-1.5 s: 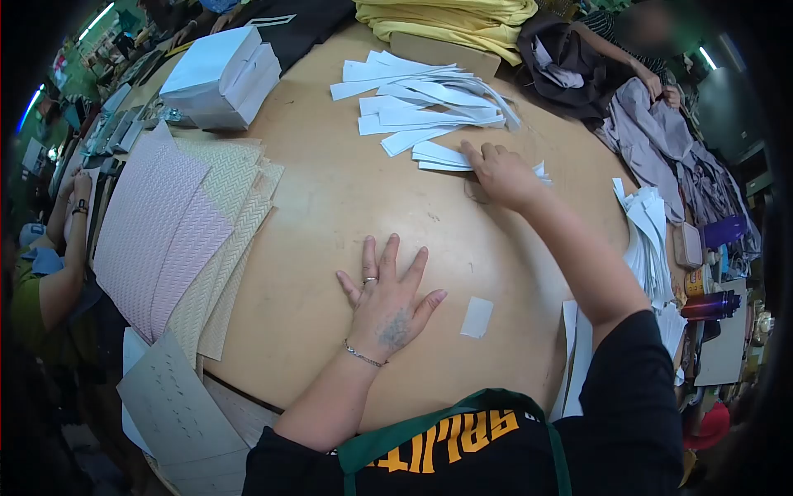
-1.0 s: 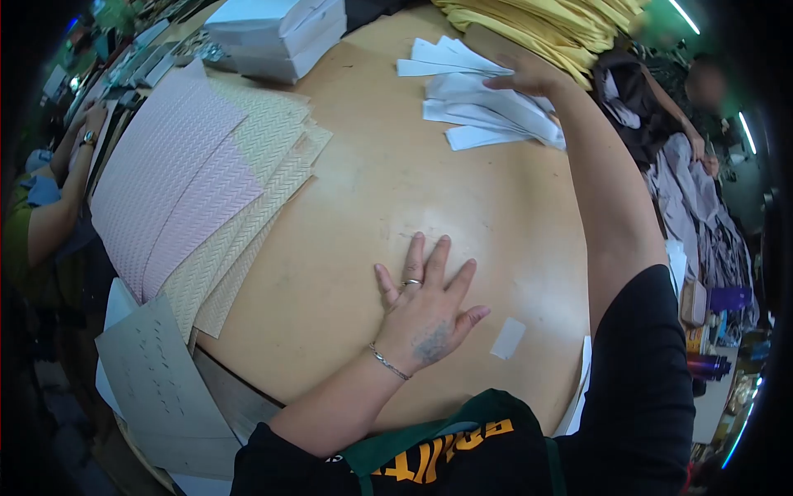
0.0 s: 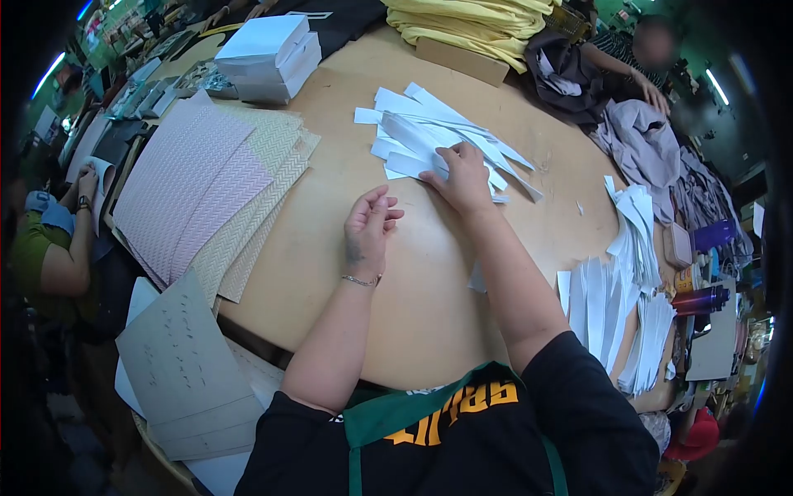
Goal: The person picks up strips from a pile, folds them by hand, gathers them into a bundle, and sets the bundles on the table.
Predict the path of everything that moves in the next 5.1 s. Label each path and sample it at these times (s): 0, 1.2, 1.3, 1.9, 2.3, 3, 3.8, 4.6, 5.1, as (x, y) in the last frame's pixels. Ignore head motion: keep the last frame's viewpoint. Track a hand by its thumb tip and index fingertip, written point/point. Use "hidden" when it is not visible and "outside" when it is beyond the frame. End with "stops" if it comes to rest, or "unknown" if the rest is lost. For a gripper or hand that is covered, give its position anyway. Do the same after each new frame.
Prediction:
bundle of white strips: (419, 144) (404, 204) (379, 247) (361, 263) (365, 257) (360, 251) (368, 257) stops
left hand: (382, 199)/(388, 189) (369, 231)/(404, 196) (366, 227)/(398, 201) (339, 224)/(365, 218) (345, 221)/(371, 216) (343, 222)/(365, 213) (352, 222)/(368, 218) (351, 221)/(369, 217) (328, 220)/(363, 215)
right hand: (427, 176)/(440, 157) (403, 195)/(399, 191) (366, 228)/(370, 209) (425, 192)/(433, 183) (430, 176)/(437, 158) (414, 156)/(404, 149) (441, 178)/(448, 163) (441, 177)/(445, 161) (376, 161)/(367, 156)

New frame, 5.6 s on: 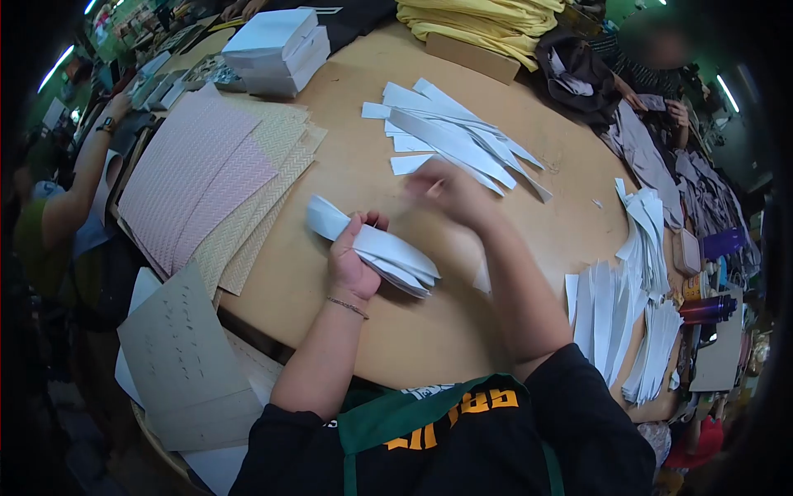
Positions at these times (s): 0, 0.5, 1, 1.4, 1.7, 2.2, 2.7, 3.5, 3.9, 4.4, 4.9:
bundle of white strips: (372, 247) (368, 250) (367, 250) (367, 249) (368, 249) (366, 248) (366, 251) (368, 243) (368, 243) (373, 245) (289, 176)
left hand: (353, 216)/(360, 216) (351, 216)/(362, 218) (349, 217)/(359, 218) (350, 217)/(360, 219) (351, 217)/(361, 218) (347, 217)/(360, 219) (331, 214)/(366, 205) (358, 219)/(363, 219) (356, 219)/(363, 219) (338, 212)/(371, 208) (321, 190)/(318, 199)
right hand: (409, 196)/(411, 186) (455, 157)/(460, 143) (454, 158)/(454, 147) (454, 162)/(453, 150) (455, 157)/(455, 144) (442, 156)/(437, 147) (352, 191)/(359, 193) (445, 164)/(457, 150) (436, 186)/(450, 168) (394, 176)/(391, 160) (443, 210)/(451, 190)

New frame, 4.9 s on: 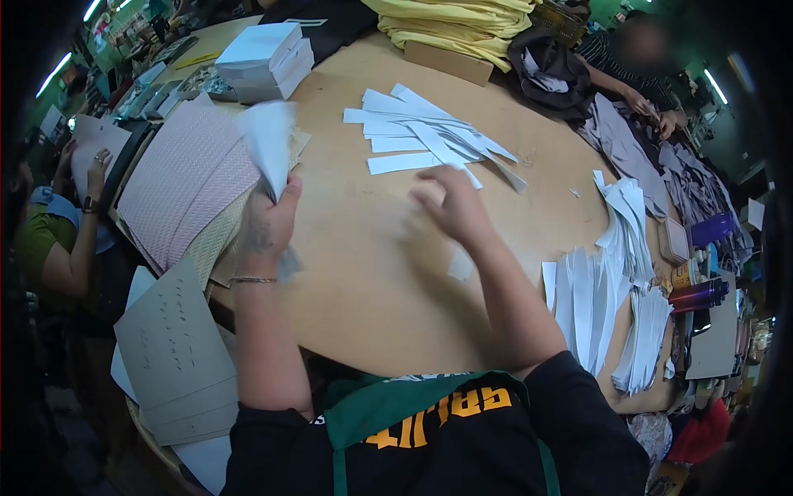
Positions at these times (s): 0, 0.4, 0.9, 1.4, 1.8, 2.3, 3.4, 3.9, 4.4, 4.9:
bundle of white strips: (274, 174) (298, 235) (298, 243) stops
bundle of white strips: hidden hidden hidden hidden hidden (430, 125) (395, 219) (400, 220) (396, 218) (402, 220)
left hand: (300, 183)/(298, 192) (339, 238)/(300, 193) (441, 216)/(446, 207) (428, 201)/(439, 198) (429, 202)/(439, 199) (429, 205)/(440, 201) (398, 189)/(426, 191) (402, 188)/(427, 192) (394, 184)/(421, 190) (392, 185)/(420, 181)
right hand: (412, 200)/(420, 182) (448, 177)/(459, 170) (448, 126)/(451, 116) (442, 123)/(443, 118) (440, 116)/(441, 108) (451, 118)/(447, 115) (449, 117)/(453, 108) (471, 133)/(475, 133) (452, 128)/(457, 121) (421, 222)/(418, 214)

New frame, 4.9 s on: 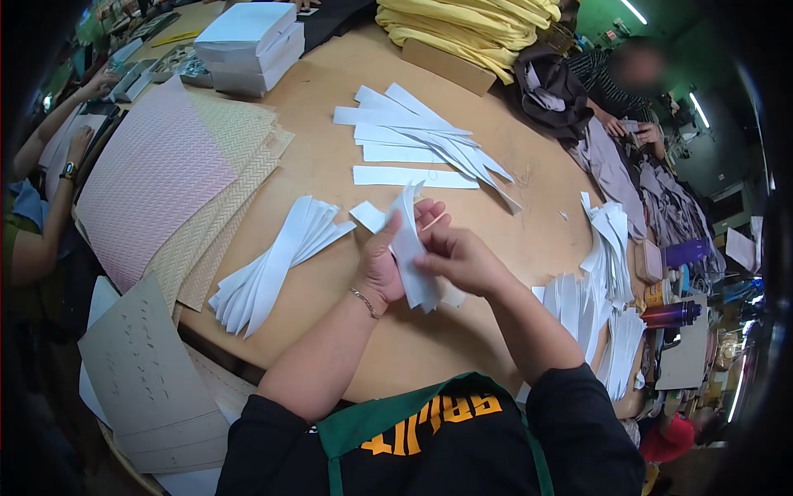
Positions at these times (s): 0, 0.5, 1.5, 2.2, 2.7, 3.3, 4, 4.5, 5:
left hand: (397, 210)/(425, 205) (404, 213)/(419, 210) (402, 217)/(415, 211) (408, 221)/(422, 222) (403, 217)/(415, 219) (399, 217)/(411, 219) (399, 217)/(412, 220) (400, 216)/(414, 219) (400, 217)/(424, 210)
right hand: (424, 252)/(420, 241) (440, 133)/(440, 118) (451, 151)/(444, 144) (452, 280)/(453, 271) (464, 146)/(471, 143) (480, 192)/(491, 185) (476, 197)/(493, 191) (510, 160)/(501, 151) (439, 247)/(443, 249)

